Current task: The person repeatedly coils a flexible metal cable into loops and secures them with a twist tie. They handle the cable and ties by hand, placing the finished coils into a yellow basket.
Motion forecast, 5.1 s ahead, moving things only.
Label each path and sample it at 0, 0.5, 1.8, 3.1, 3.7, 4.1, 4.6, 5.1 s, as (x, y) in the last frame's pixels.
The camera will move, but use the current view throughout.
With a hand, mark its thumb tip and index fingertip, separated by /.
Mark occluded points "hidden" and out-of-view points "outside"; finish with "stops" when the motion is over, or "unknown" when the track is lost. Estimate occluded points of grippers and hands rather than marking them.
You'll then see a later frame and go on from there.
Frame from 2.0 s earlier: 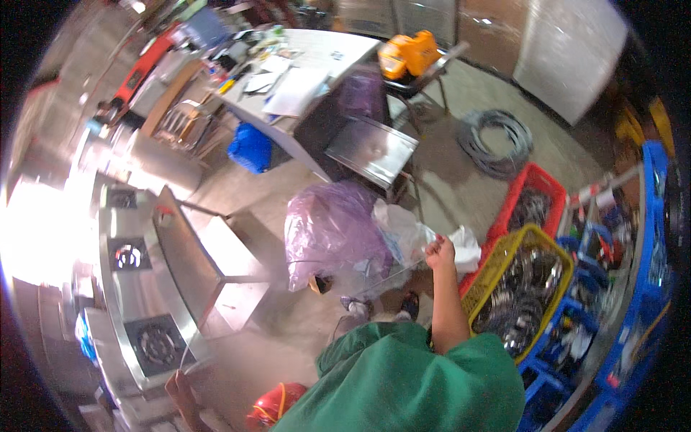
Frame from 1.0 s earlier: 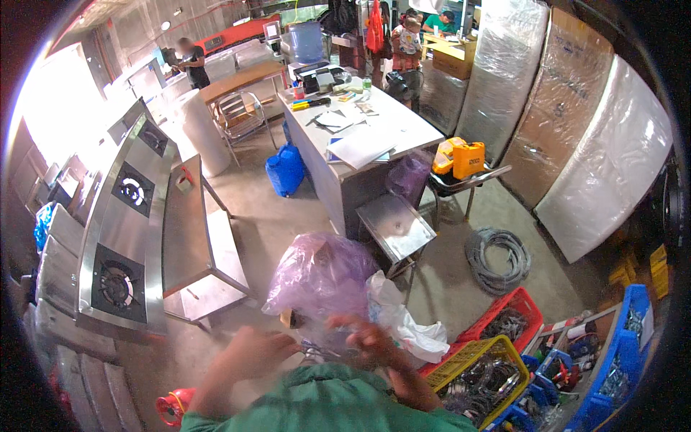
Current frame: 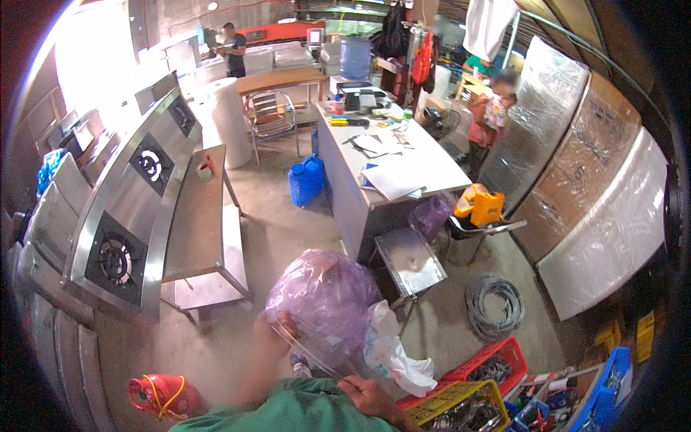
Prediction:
thin gray metal cable: (311, 354) (317, 348) (364, 313) (368, 322) (369, 328) (368, 333) (346, 349) (345, 355)
left hand: (261, 312)/(286, 310) (292, 321)/(317, 325) (353, 331)/(365, 343) (367, 334)/(371, 350) (369, 345)/(363, 361) (353, 345)/(361, 329) (345, 349)/(350, 336) (332, 348)/(337, 344)
right hand: (340, 386)/(339, 384) (335, 375)/(334, 373) (393, 309)/(368, 302) (370, 330)/(364, 324) (372, 323)/(362, 323) (371, 332)/(363, 335) (356, 347)/(352, 351) (353, 368)/(353, 367)

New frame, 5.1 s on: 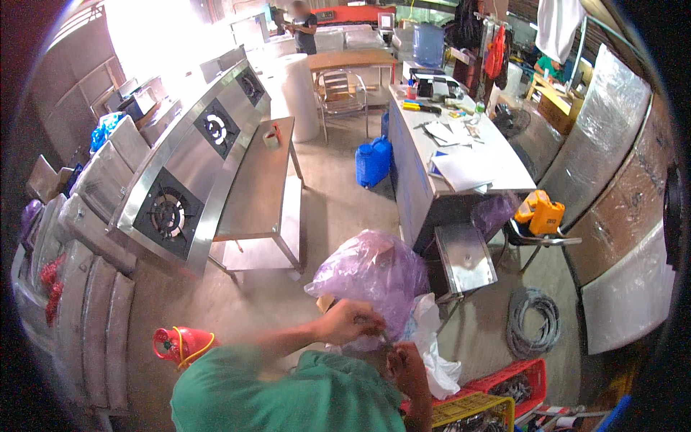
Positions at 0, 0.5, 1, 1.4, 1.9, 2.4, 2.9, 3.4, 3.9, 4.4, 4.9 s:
thin gray metal cable: (385, 339) (386, 369) (408, 276) (398, 295) (392, 318) (399, 329) (415, 285) (387, 289) (363, 292) (366, 309) (335, 297)
left hand: (375, 330)/(382, 326) (377, 380)/(374, 387) (397, 314)/(402, 326) (403, 331)/(414, 323) (402, 346)/(392, 350) (391, 298)/(360, 321) (415, 309)/(398, 316) (385, 325)/(385, 319) (362, 314)/(360, 315) (340, 276)/(319, 294) (290, 261)/(281, 288)
right hand: (390, 355)/(389, 353) (397, 370)/(398, 362) (414, 343)/(404, 339) (401, 360)/(401, 357) (424, 356)/(434, 346) (424, 325)/(421, 325) (371, 344)/(364, 341) (376, 342)/(375, 334) (438, 332)/(437, 321) (468, 309)/(470, 297) (417, 332)/(412, 336)

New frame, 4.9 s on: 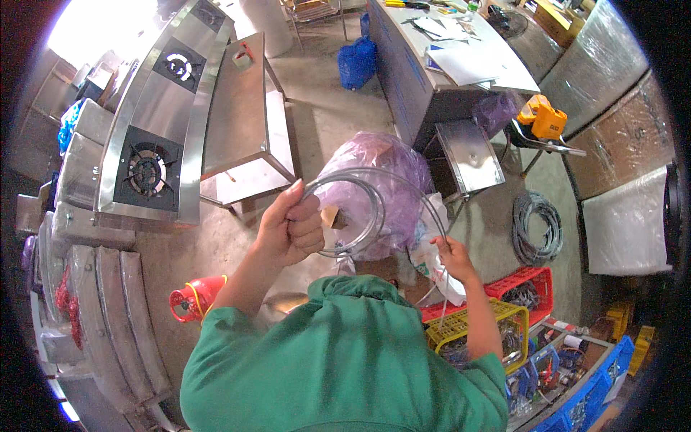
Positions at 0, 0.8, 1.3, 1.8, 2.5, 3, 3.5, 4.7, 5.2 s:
thin gray metal cable: (348, 211) (401, 247) (387, 243) (356, 199) (380, 227) (398, 237) (382, 234) (395, 269) (394, 229)
left hand: (291, 179)/(286, 216) (389, 234)/(366, 266) (372, 215)/(367, 241) (318, 158)/(318, 184) (334, 202)/(316, 235) (371, 219)/(333, 241) (373, 217)/(377, 235) (379, 282)/(374, 281) (377, 219)/(376, 196)
right hand: (438, 240)/(432, 244) (425, 228)/(429, 174) (407, 253)/(407, 242) (382, 272)/(388, 261) (458, 189)/(482, 152) (432, 248)/(411, 188) (413, 236)/(419, 231) (405, 275)/(402, 265) (411, 249)/(405, 255)

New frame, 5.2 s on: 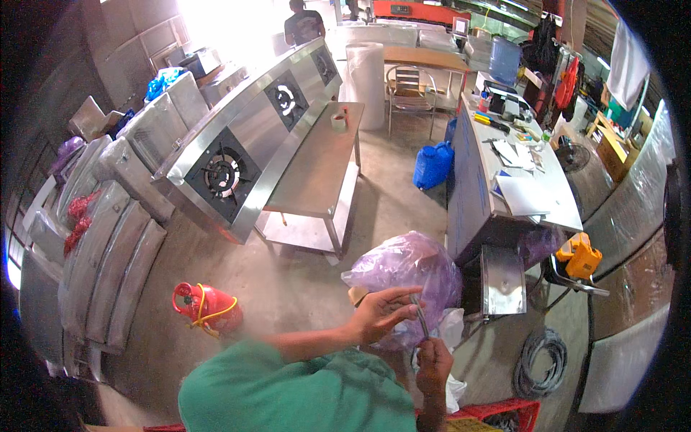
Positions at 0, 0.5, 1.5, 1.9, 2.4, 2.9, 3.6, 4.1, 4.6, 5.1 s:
thin gray metal cable: (421, 321) (422, 324) (441, 361) (494, 258) (461, 329) (447, 346) (424, 300) (417, 294) (390, 347) (408, 363)
left hand: (414, 307)/(419, 289) (422, 308)/(430, 287) (435, 366)/(418, 372) (481, 277)/(454, 314) (451, 345)/(440, 340) (452, 325)/(421, 339) (413, 258)/(382, 296) (386, 259)/(354, 303) (377, 355)/(345, 351) (395, 353)/(362, 359)
right hand: (427, 342)/(419, 346) (419, 343)/(408, 341) (448, 359)/(453, 357) (447, 330)/(437, 325) (424, 357)/(426, 358) (462, 341)/(478, 340) (463, 323)/(460, 316) (457, 342)/(450, 339) (516, 372)/(511, 355) (452, 410)/(429, 379)

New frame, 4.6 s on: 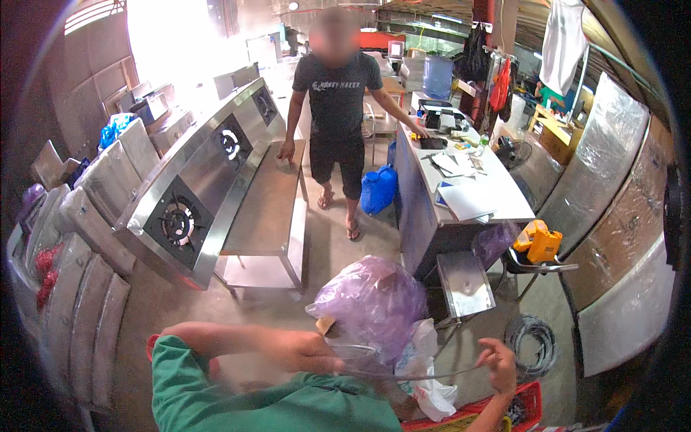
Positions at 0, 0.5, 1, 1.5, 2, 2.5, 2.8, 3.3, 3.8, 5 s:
thin gray metal cable: (356, 359) (374, 368) (358, 357) (321, 368) (251, 318) (242, 258) (240, 273) (272, 325) (307, 351) (311, 286)
left hand: (341, 363)/(313, 367) (358, 360)/(331, 372) (345, 358)/(329, 366) (317, 380)/(305, 389) (183, 325)/(198, 343) (241, 291)/(235, 292) (250, 313)/(248, 308) (268, 333)/(265, 343) (288, 351)/(274, 364) (260, 265)/(258, 297)
right hand: (491, 358)/(483, 345) (429, 402)/(401, 381) (406, 375)/(407, 366) (394, 370)/(391, 359) (283, 315)/(276, 316) (236, 321)/(242, 327) (239, 325)/(239, 318) (267, 342)/(278, 334) (325, 351)/(324, 341) (357, 286)/(343, 284)

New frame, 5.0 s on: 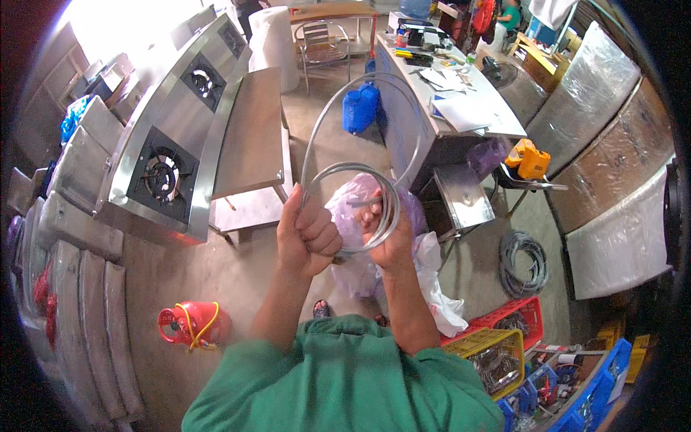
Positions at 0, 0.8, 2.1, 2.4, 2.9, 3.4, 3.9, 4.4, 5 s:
thin gray metal cable: (351, 200) (351, 221) (357, 180) (336, 186) (232, 150) (344, 144) (326, 146) (313, 143) (341, 231)
left hand: (289, 185)/(294, 225) (317, 201)/(317, 224) (302, 159)/(307, 193) (289, 164)/(293, 197) (193, 152)/(209, 177) (269, 143)/(284, 174) (270, 151)/(294, 172) (264, 156)/(293, 170) (328, 230)/(337, 241)
right hand: (396, 194)/(380, 193) (371, 257)/(359, 253) (400, 195)/(386, 207) (353, 205)/(336, 209) (402, 244)/(396, 246) (377, 219)/(374, 224) (365, 173)/(349, 171) (331, 186)/(315, 176) (341, 246)/(341, 245)

